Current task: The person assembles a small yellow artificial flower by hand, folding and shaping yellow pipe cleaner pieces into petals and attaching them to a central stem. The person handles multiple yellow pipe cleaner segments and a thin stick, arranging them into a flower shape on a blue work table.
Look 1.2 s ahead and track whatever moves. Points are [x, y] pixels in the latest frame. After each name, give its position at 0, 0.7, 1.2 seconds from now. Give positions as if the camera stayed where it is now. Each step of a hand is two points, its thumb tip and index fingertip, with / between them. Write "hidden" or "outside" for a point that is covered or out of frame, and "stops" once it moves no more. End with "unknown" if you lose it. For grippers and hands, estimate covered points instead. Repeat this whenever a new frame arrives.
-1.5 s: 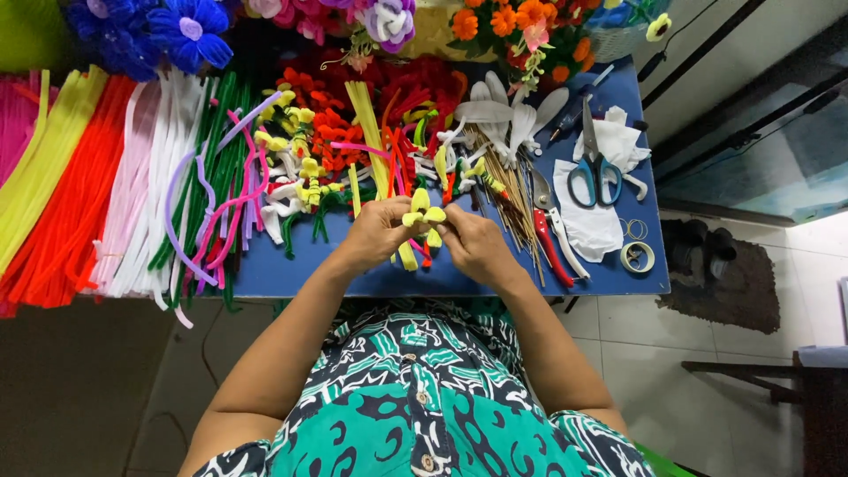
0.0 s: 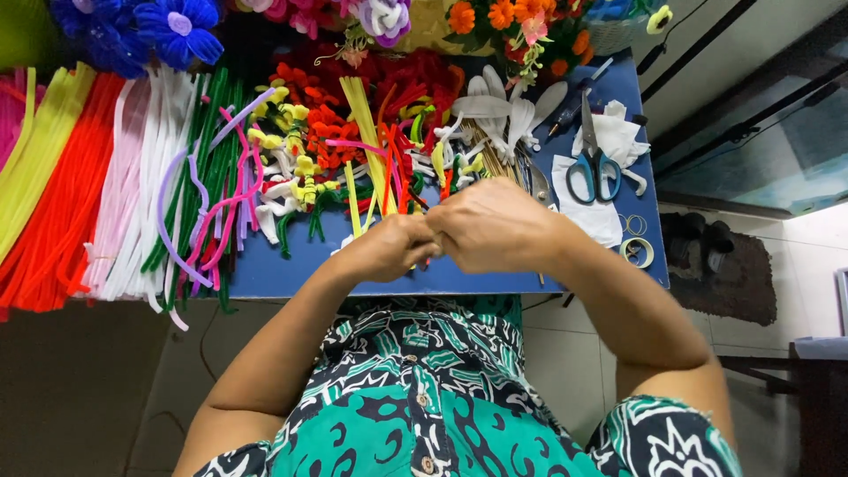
left hand: [438, 255]/[429, 265] [415, 217]/[426, 230] [413, 208]/[424, 222]
right hand: [443, 227]/[444, 241] [456, 222]/[451, 237] [457, 231]/[467, 242]

